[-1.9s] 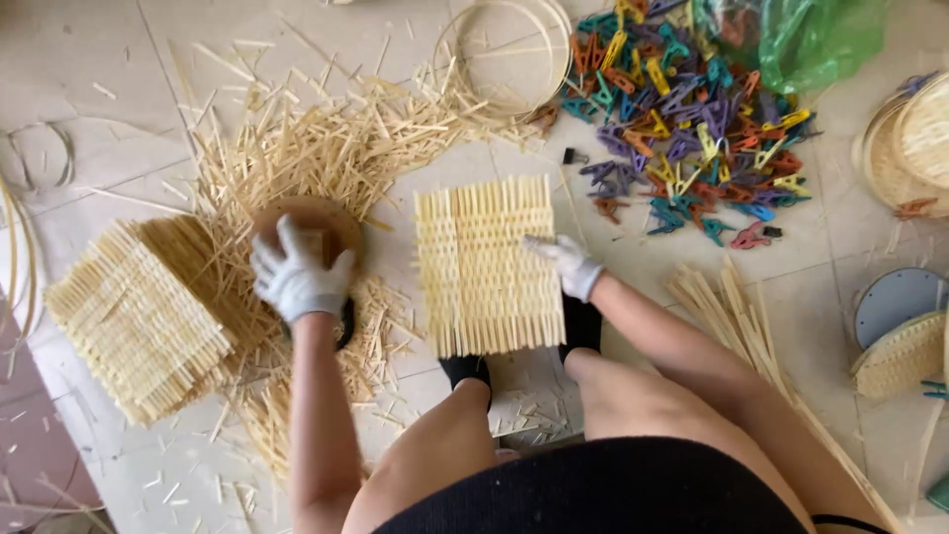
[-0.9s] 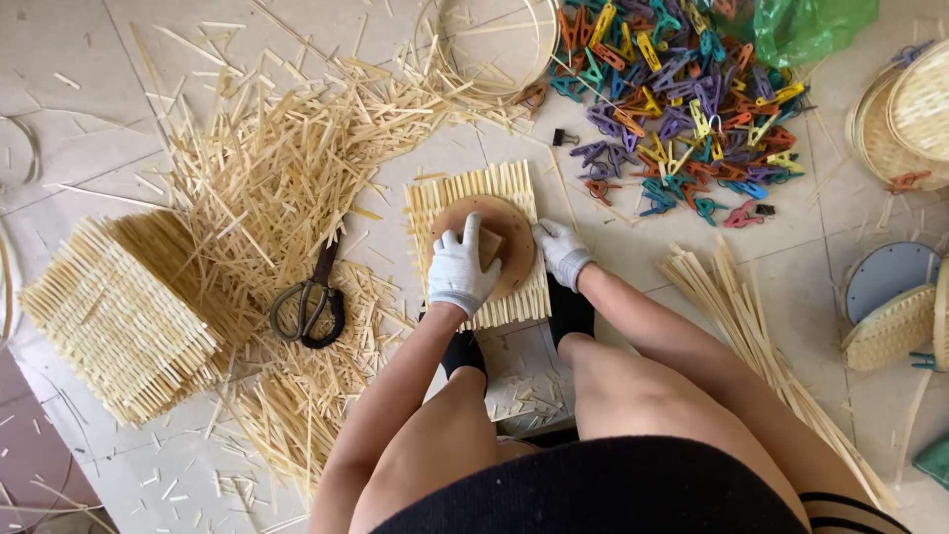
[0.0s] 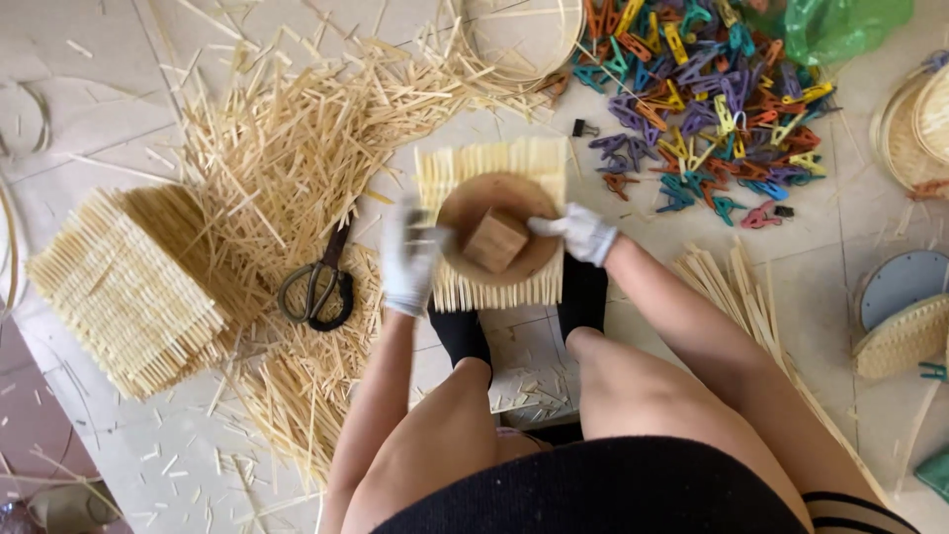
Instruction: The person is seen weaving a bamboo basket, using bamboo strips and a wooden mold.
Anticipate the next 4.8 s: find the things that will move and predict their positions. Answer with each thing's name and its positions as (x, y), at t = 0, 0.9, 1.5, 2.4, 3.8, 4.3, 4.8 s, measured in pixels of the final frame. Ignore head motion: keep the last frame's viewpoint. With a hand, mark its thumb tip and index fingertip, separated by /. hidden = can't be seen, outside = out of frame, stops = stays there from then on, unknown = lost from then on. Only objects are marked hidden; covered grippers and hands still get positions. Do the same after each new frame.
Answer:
left hand: (441, 235)/(416, 197) (497, 269)/(492, 230) (435, 295)/(427, 293) (445, 295)/(443, 309) (464, 244)/(459, 214) (463, 217)/(445, 174) (461, 216)/(446, 175)
right hand: (530, 226)/(520, 222) (551, 238)/(506, 236) (498, 286)/(481, 172) (498, 286)/(480, 172) (500, 291)/(469, 184) (507, 239)/(509, 152) (509, 241)/(501, 159)

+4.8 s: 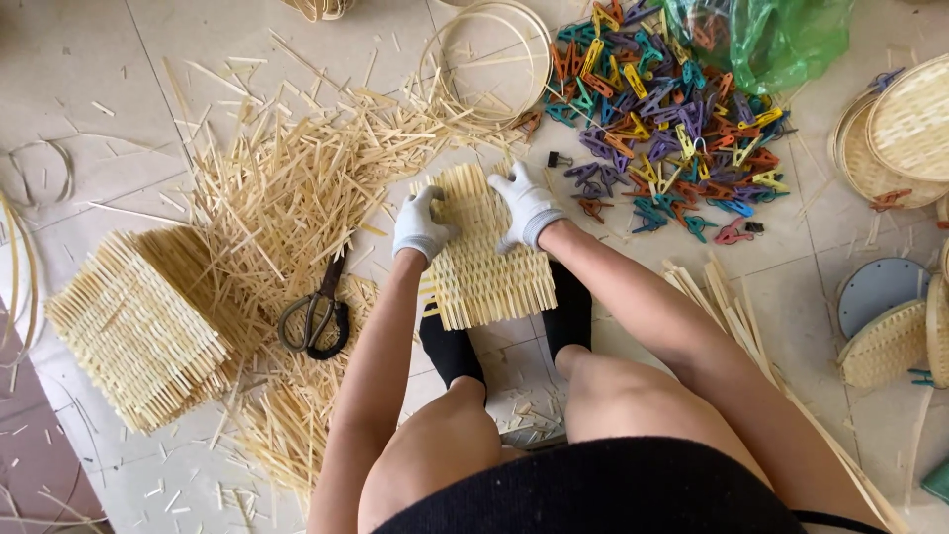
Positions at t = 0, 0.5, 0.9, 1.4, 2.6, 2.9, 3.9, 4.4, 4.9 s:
woven bamboo mat: (483, 246) (477, 233) (482, 225) (484, 219) (483, 226) (479, 232) (478, 233) (480, 237) (481, 225)
left hand: (456, 232)/(440, 194) (451, 234)/(449, 207) (478, 299)/(476, 224) (475, 288)/(477, 225) (507, 292)/(501, 244) (509, 287)/(501, 235) (451, 247)/(424, 243) (448, 243)/(426, 237) (464, 248)/(471, 223)
right hand: (502, 253)/(490, 178) (510, 236)/(500, 190) (527, 284)/(509, 211) (526, 274)/(509, 211) (468, 215)/(466, 176) (450, 212)/(453, 178) (511, 234)/(536, 213) (514, 233)/(526, 214) (506, 122)/(505, 112)

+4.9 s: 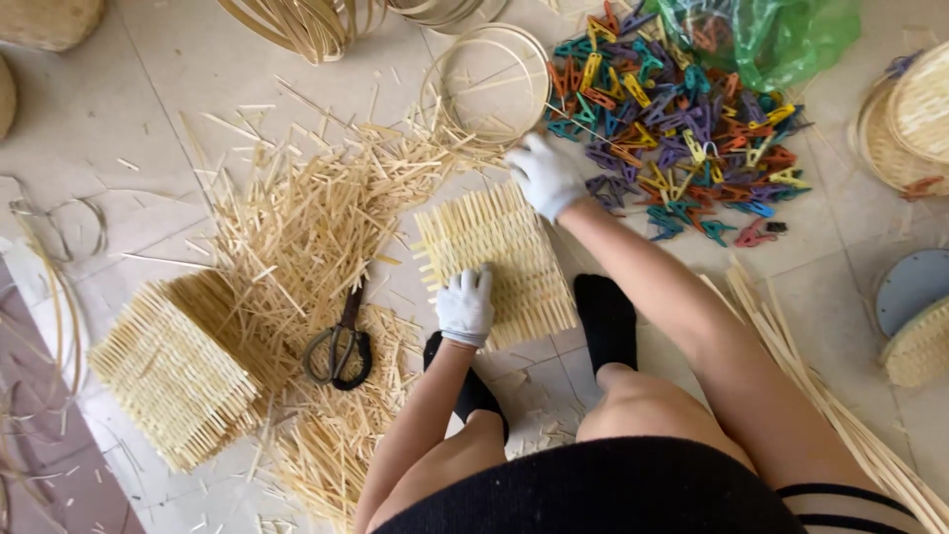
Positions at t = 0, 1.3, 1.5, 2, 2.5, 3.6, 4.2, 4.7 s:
woven bamboo mat: (495, 267) (488, 263) (487, 266) (491, 270) (497, 277) (505, 314) (514, 313) (512, 325)
thin bamboo hoop: (494, 83) (491, 267) (491, 266) (493, 270) (499, 275) (509, 317) stops
left hand: (480, 290)/(485, 266) (442, 278)/(428, 263) (441, 282)/(430, 264) (445, 284)/(433, 266) (449, 292)/(436, 272) (462, 332)/(452, 314) (486, 265)/(492, 254) (485, 267)/(491, 257)
right hand: (511, 168)/(510, 158) (536, 236)/(533, 224) (533, 237)/(532, 227) (534, 244)/(534, 226) (538, 254)/(540, 234) (547, 285)/(548, 273) (526, 259)/(521, 253) (499, 263)/(504, 242)

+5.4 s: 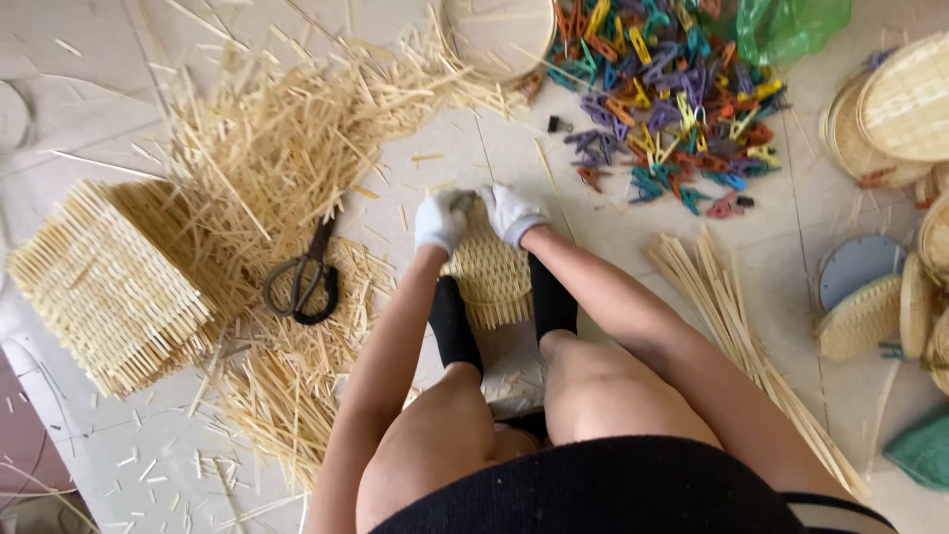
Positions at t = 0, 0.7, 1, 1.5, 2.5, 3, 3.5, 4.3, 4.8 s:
thin bamboo hoop: (491, 252) (491, 253) (494, 266) (496, 259) (492, 272) stops
left hand: (462, 205)/(470, 192) (443, 232)/(445, 224) (432, 256)/(419, 251) (503, 304)/(511, 318) (464, 228)/(461, 227) (466, 229)/(475, 210) (470, 226)/(471, 219) (451, 256)/(452, 238) (449, 248)/(449, 236)
right hand: (484, 187)/(491, 195) (451, 206)/(464, 207) (447, 220)/(454, 204) (418, 266)/(441, 262) (509, 225)/(513, 208) (504, 218)/(488, 207) (478, 212)/(491, 220) (465, 223)/(455, 203) (450, 225)/(464, 227)

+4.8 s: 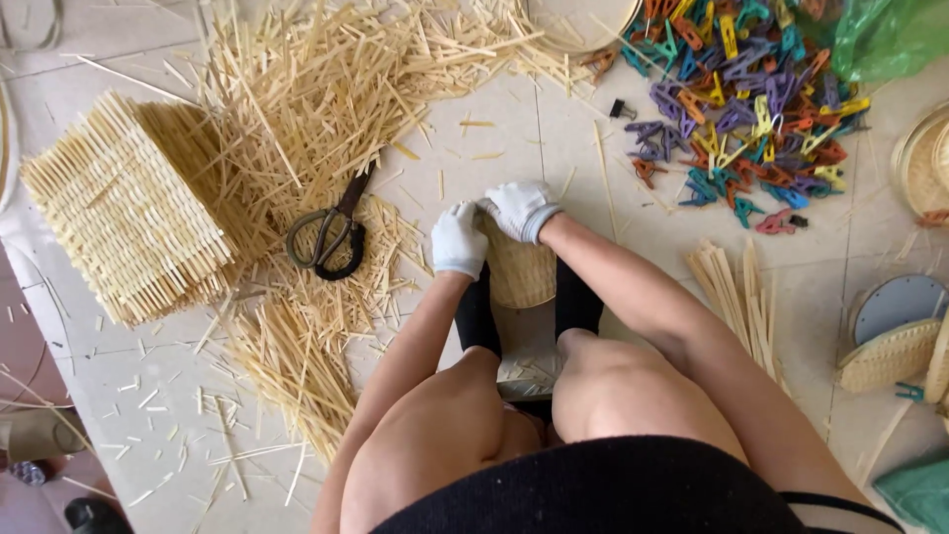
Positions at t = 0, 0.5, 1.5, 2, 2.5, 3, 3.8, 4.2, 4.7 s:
woven bamboo mat: (517, 255) (527, 265) (520, 255) (521, 204) (518, 177) (513, 181) (519, 206) (507, 172) (544, 178)
round wooden mold with block handle: hidden hidden hidden hidden hidden hidden (516, 209) (503, 171) (539, 176)
thin bamboo hoop: (517, 255) (527, 265) (520, 255) (521, 204) (518, 177) (513, 181) hidden hidden hidden
left hand: (474, 223)/(476, 211) (472, 255)/(473, 238) (483, 213)/(485, 207) (446, 207)/(443, 190) (467, 210)/(466, 190) (454, 218)/(447, 193) (487, 273)/(490, 260) (459, 280)/(461, 268) (458, 280)/(461, 267)
right hand: (478, 200)/(491, 204) (482, 234)/(488, 225) (522, 188)/(529, 204) (564, 152)/(562, 163) (583, 158)/(572, 154) (587, 156)/(567, 155) (540, 256)/(537, 231) (483, 200)/(489, 136) (510, 204)/(523, 140)

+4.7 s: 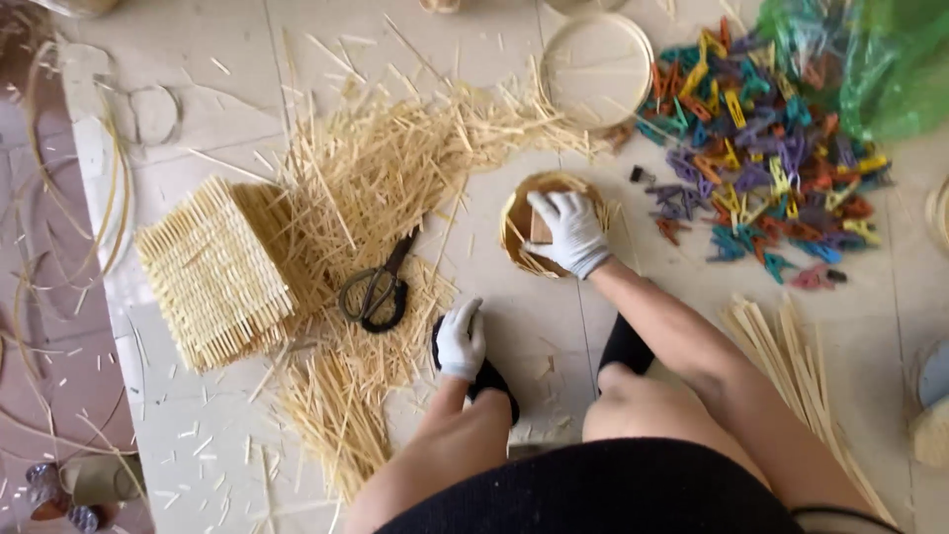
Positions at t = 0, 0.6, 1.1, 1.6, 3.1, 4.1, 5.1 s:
woven bamboo mat: (553, 225) (536, 241) (536, 248) (541, 250) (550, 255) (563, 250) (563, 245)
round wooden mold with block handle: (549, 224) (535, 240) (535, 244) (536, 237) (542, 238) stops
large black scissors: (378, 288) (378, 288) (393, 297) (456, 311) (486, 318) (508, 317) (502, 315)
left hand: (477, 318)/(480, 306) (435, 317)/(433, 298) (392, 319)/(371, 307) (464, 331)/(450, 336) (482, 343)/(476, 339) (504, 339)/(495, 331) (493, 342)/(480, 334)
right hand: (524, 250)/(532, 194) (527, 260)/(536, 198) (592, 266)/(583, 264) (565, 253)/(554, 222) (570, 271)/(563, 223) (560, 285)/(567, 212) (563, 275)/(576, 199)

